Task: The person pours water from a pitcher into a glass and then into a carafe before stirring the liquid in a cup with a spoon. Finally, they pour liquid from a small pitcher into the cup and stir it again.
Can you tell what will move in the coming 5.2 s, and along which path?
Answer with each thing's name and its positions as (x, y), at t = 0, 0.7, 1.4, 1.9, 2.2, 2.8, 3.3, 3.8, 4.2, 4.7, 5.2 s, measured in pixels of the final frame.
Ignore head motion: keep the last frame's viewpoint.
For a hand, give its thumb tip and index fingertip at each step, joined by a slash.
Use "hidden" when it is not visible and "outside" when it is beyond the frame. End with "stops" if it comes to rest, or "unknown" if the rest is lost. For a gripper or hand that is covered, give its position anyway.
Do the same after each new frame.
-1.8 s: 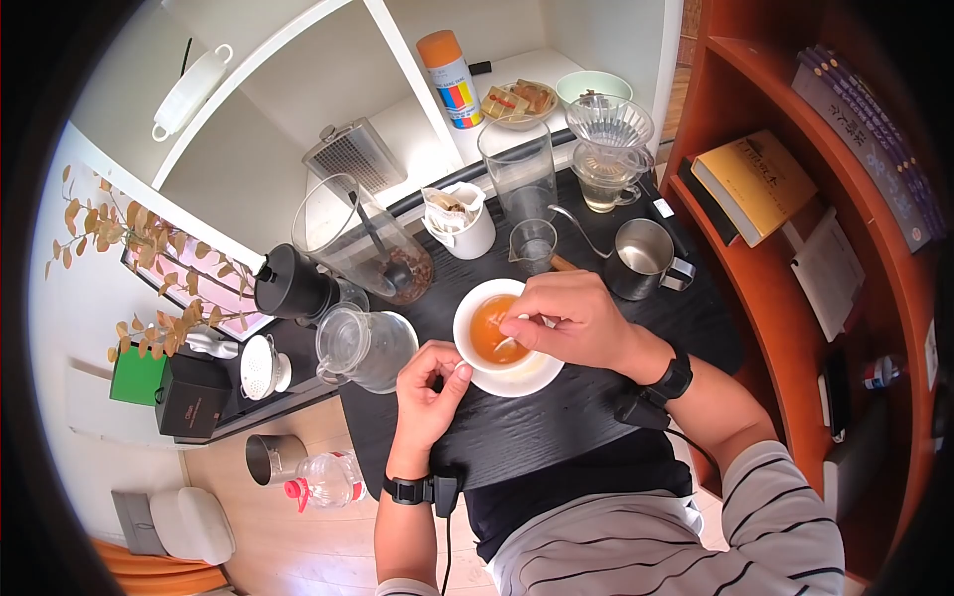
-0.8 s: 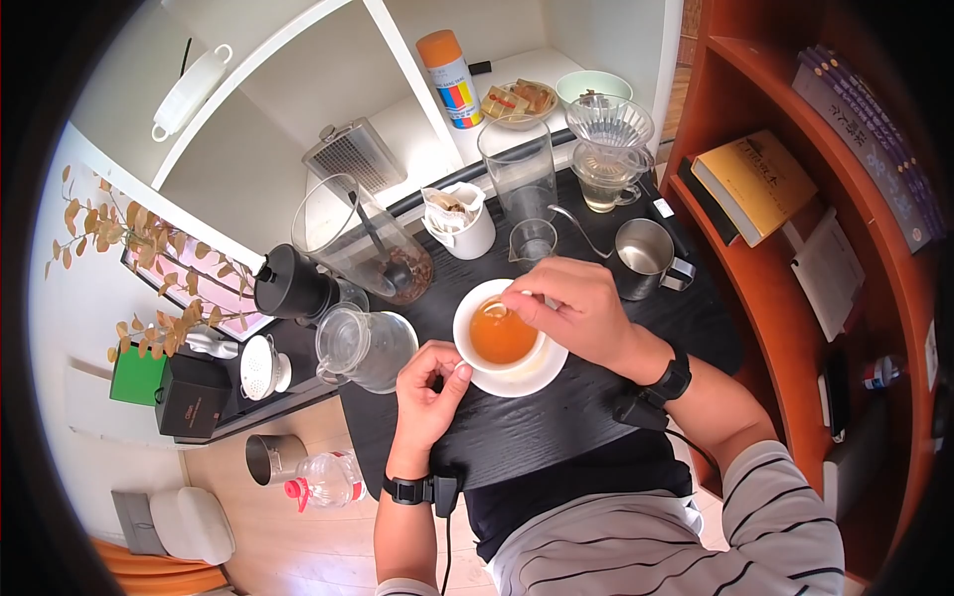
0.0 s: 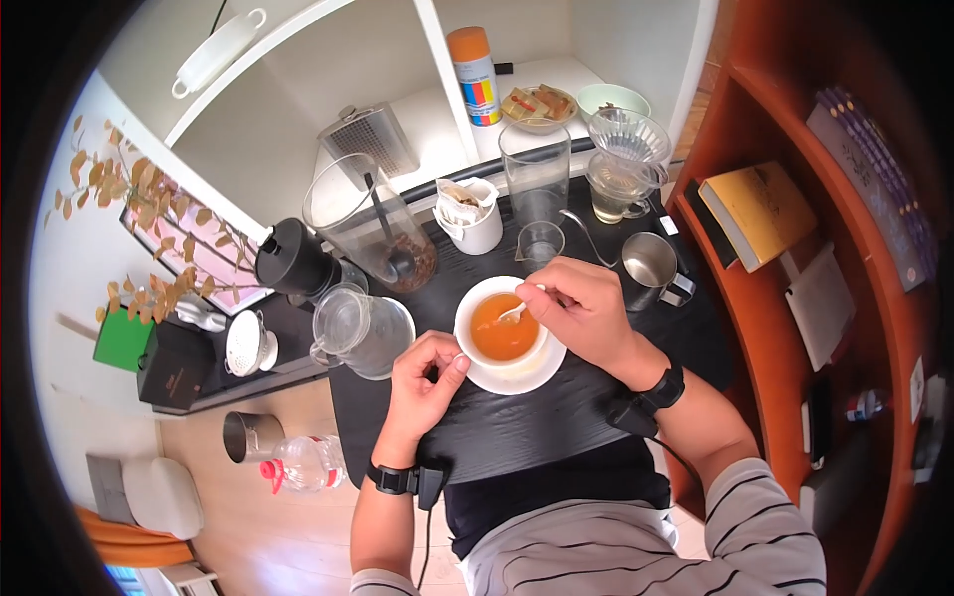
white ceramic spoon: (520, 308) (515, 326) (516, 333) (512, 321) (520, 321) (525, 320) (526, 322) (505, 308) (528, 319) (518, 296) (498, 308)
left hand: (466, 356)/(463, 356) (461, 355)/(461, 354) (463, 357)/(461, 357) (444, 339)/(451, 347) (445, 339)/(455, 348) (441, 332)/(454, 350) (449, 339)/(457, 351) (449, 338)/(457, 349) (451, 338)/(458, 348) stops
right hand: (518, 296)/(526, 294) (513, 299)/(524, 302) (516, 298)/(527, 305) (513, 286)/(519, 294) (524, 288)/(529, 297) (536, 288)/(538, 298) (537, 295)/(544, 299) (527, 297)/(530, 292) (546, 281)/(550, 289) (544, 276)/(546, 277) (529, 295)/(529, 294)

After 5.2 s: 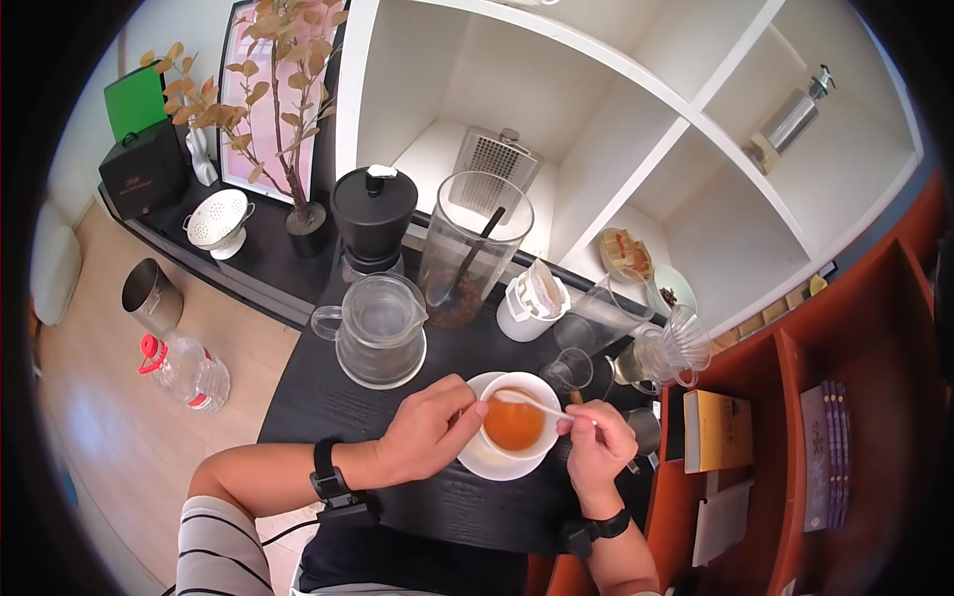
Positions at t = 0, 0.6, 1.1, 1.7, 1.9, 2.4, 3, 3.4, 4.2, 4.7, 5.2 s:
white ceramic spoon: (537, 405) (547, 419) (536, 433) (545, 435) (529, 415) (529, 430) (547, 411) (545, 401) (561, 407) (544, 421) (545, 438)
left hand: (482, 409)/(471, 415) (475, 435)/(487, 378) (463, 419)/(492, 378) (466, 410)/(493, 382) (465, 408)/(494, 381) (466, 408)/(493, 382) (464, 403)/(494, 384) (464, 403)/(493, 387) (464, 396)/(483, 383) stops
right hand: (573, 413)/(568, 410) (571, 408)/(571, 411) (558, 424)/(560, 423) (576, 418)/(570, 421) (561, 417)/(559, 414) (568, 421)/(559, 422) (564, 396)/(566, 395) (552, 381)/(556, 379) (568, 408)/(571, 405) (554, 417)/(557, 414) (553, 420)/(560, 420)

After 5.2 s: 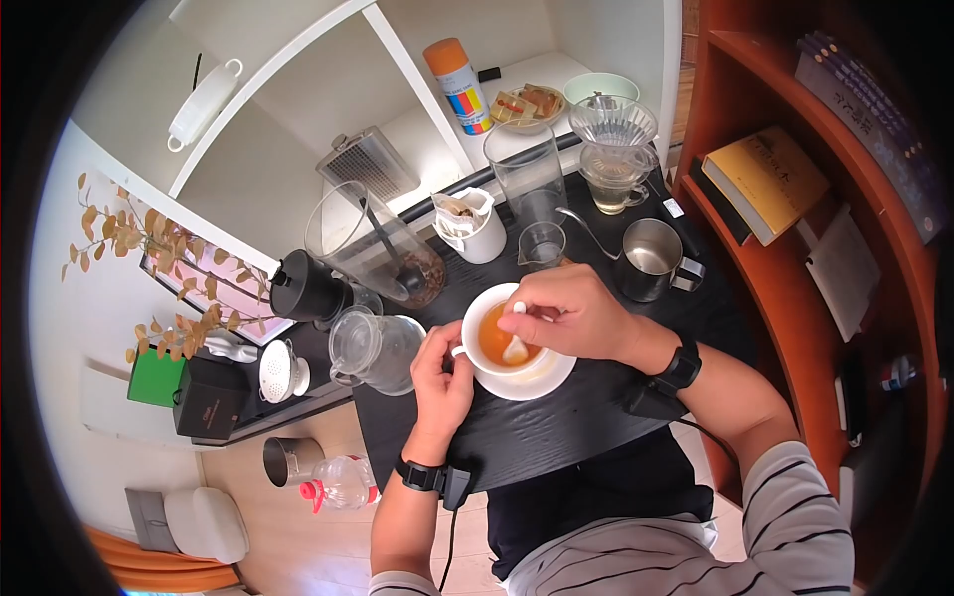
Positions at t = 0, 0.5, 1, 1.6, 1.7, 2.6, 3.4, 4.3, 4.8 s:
white ceramic spoon: (516, 341) (532, 324) (529, 308) (529, 309) (531, 325) (498, 308) (524, 315) (497, 310) (510, 332)
right hand: (507, 321)/(520, 314) (513, 299)/(531, 294) (514, 289)/(530, 284) (515, 287)/(530, 283) (513, 297)/(528, 294) (504, 307)/(512, 301) (511, 300)/(527, 294) (504, 311)/(508, 302) (507, 318)/(515, 313)

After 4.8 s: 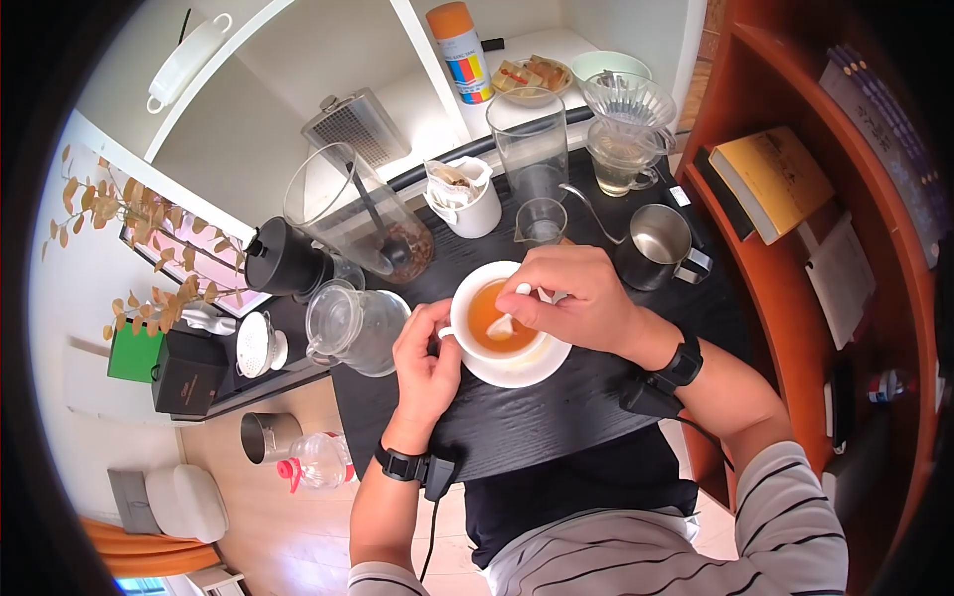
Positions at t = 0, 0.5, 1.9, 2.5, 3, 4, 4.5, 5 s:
white ceramic spoon: (507, 317) (522, 320) (495, 322) (491, 319) (515, 319) (512, 278) (504, 284) (491, 302)
right hand: (504, 301)/(513, 296) (504, 302)/(522, 295) (497, 317)/(510, 308) (498, 315)/(503, 305) (505, 300)/(512, 295) (509, 270)/(525, 264) (505, 276)/(515, 268) (502, 288)/(513, 284)

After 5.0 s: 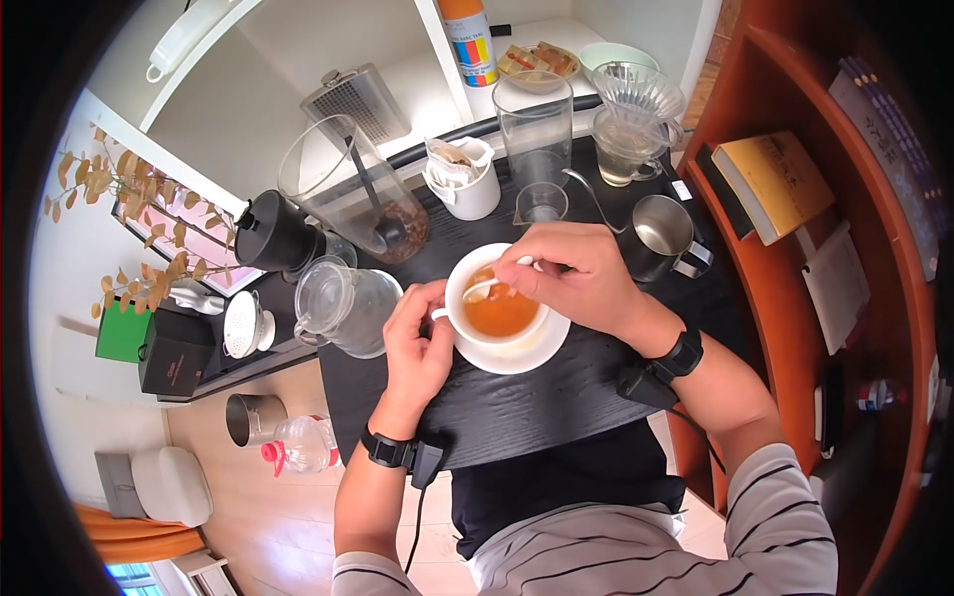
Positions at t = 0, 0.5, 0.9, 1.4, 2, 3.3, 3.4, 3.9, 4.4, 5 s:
white ceramic spoon: (490, 283) (502, 297) (523, 275) (515, 261) (516, 260) (519, 283) (512, 298) (524, 269) (514, 256) (515, 260)
right hand: (502, 270)/(514, 266) (502, 275)/(512, 271) (511, 252)/(524, 250) (511, 248)/(523, 244) (513, 244)/(525, 242) (507, 265)/(525, 260) (502, 282)/(516, 273) (514, 243)/(526, 245) (523, 219)/(523, 223) (514, 227)/(518, 236)

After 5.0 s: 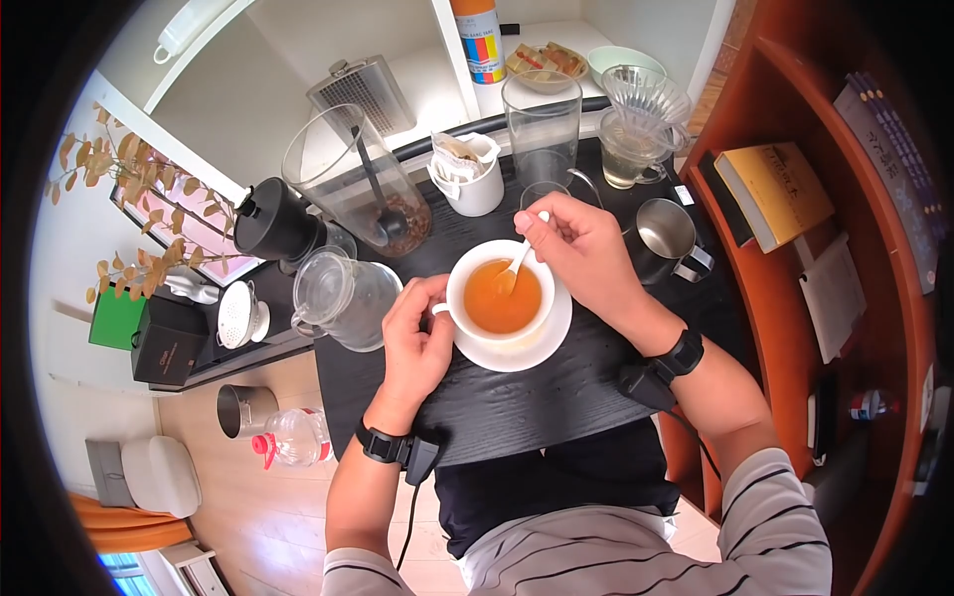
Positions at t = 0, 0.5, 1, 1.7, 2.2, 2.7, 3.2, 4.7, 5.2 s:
white ceramic spoon: (519, 256) (520, 251) (508, 273) (507, 246) (523, 246) (510, 274) (498, 274) (547, 261) (524, 267)
right hand: (519, 224)/(523, 233) (522, 213)/(522, 228) (526, 207)/(518, 226) (535, 196)/(529, 214) (530, 209)/(532, 215) (524, 205)/(521, 235) (524, 213)/(515, 238) (558, 177)/(553, 220) (518, 231)/(523, 232)

